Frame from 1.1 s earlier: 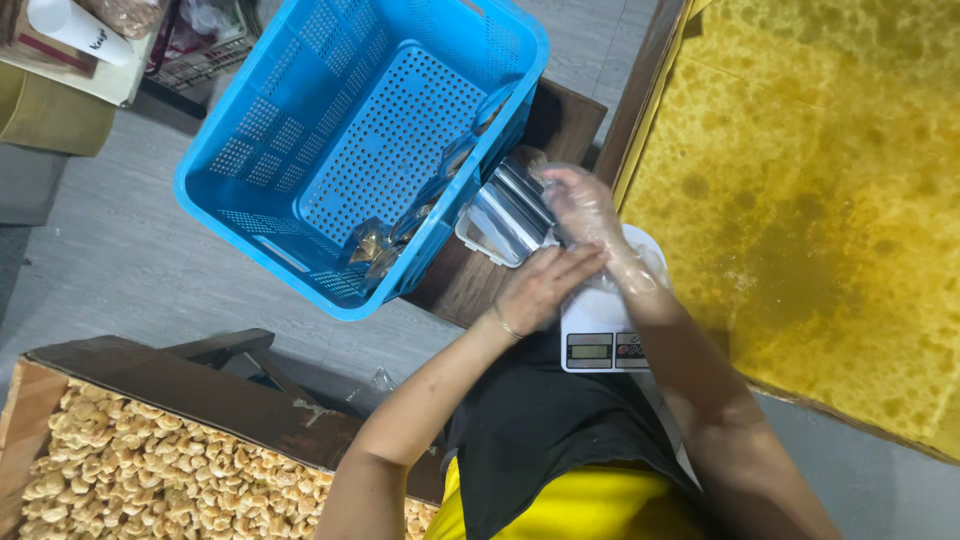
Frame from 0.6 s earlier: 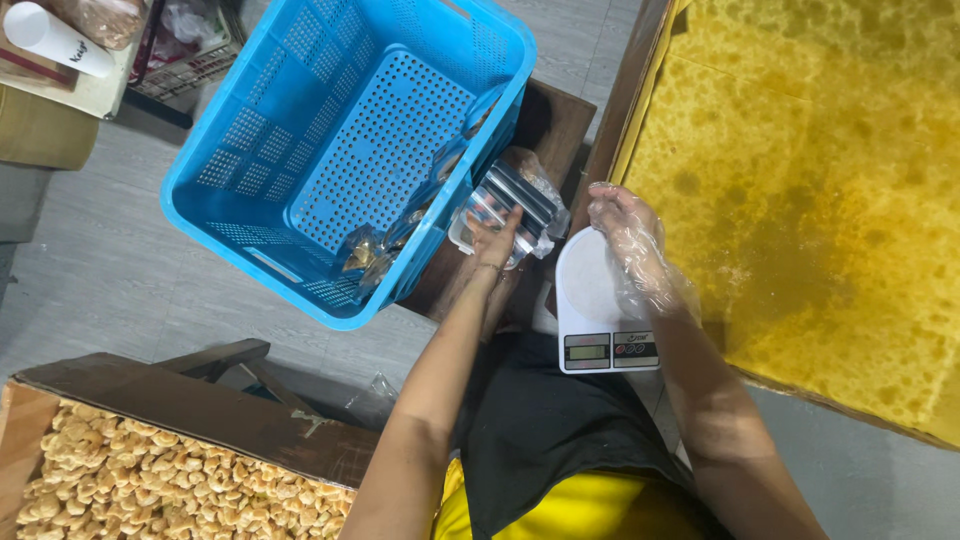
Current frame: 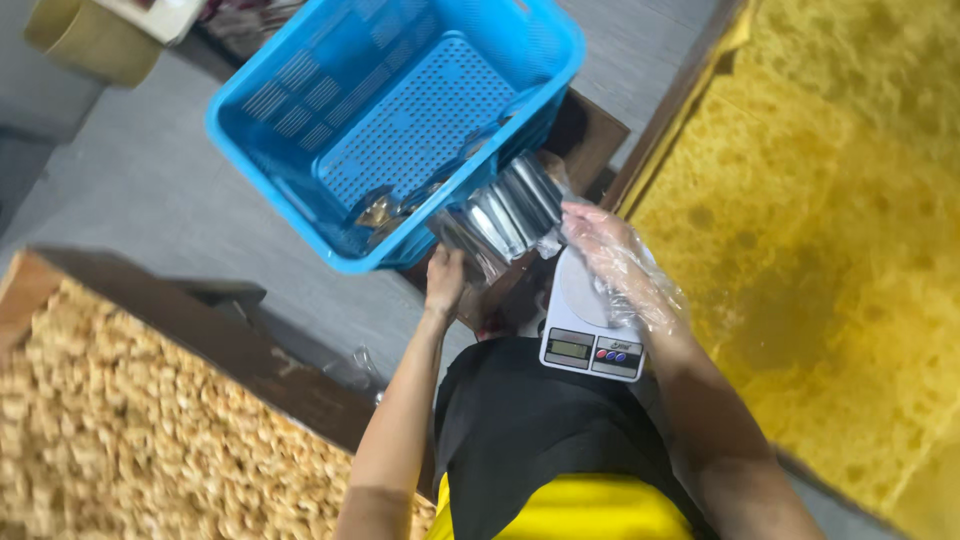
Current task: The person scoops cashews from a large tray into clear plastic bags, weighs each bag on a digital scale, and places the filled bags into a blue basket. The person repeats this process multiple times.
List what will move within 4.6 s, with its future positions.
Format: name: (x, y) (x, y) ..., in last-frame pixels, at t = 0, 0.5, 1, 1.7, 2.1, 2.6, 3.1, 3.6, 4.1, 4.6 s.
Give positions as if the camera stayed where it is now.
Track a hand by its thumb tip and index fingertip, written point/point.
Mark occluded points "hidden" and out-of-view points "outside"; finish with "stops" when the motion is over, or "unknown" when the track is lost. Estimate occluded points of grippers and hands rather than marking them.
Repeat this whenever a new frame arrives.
clear plastic bag: (470, 243) (442, 399) outside outside outside outside outside outside outside outside
left hand: (459, 247)/(460, 245) (479, 383)/(475, 384) (470, 523)/(453, 512) outside outside outside outside outside outside outside
right hand: (564, 228)/(561, 209) (462, 394)/(473, 374) (465, 535)/(471, 525) outside outside outside outside outside outside outside

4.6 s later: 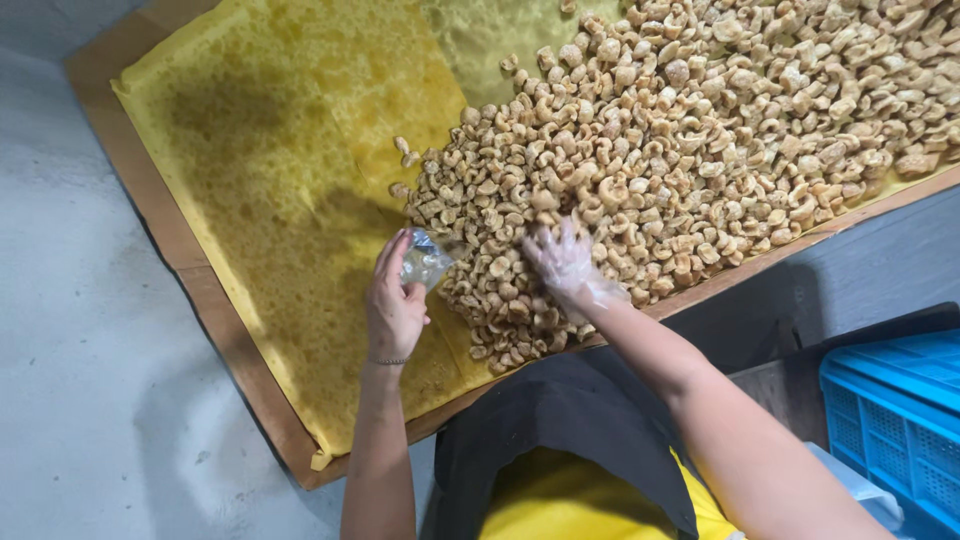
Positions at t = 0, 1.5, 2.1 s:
clear plastic bag: (425, 261) (605, 218) (541, 238)
handful of cashews: (555, 237) (655, 201) hidden
left hand: (412, 287)/(406, 230) (607, 246)/(581, 190) (523, 259)/(529, 207)
right hand: (555, 260)/(529, 234) (670, 205)/(669, 191) (598, 235)/(647, 198)

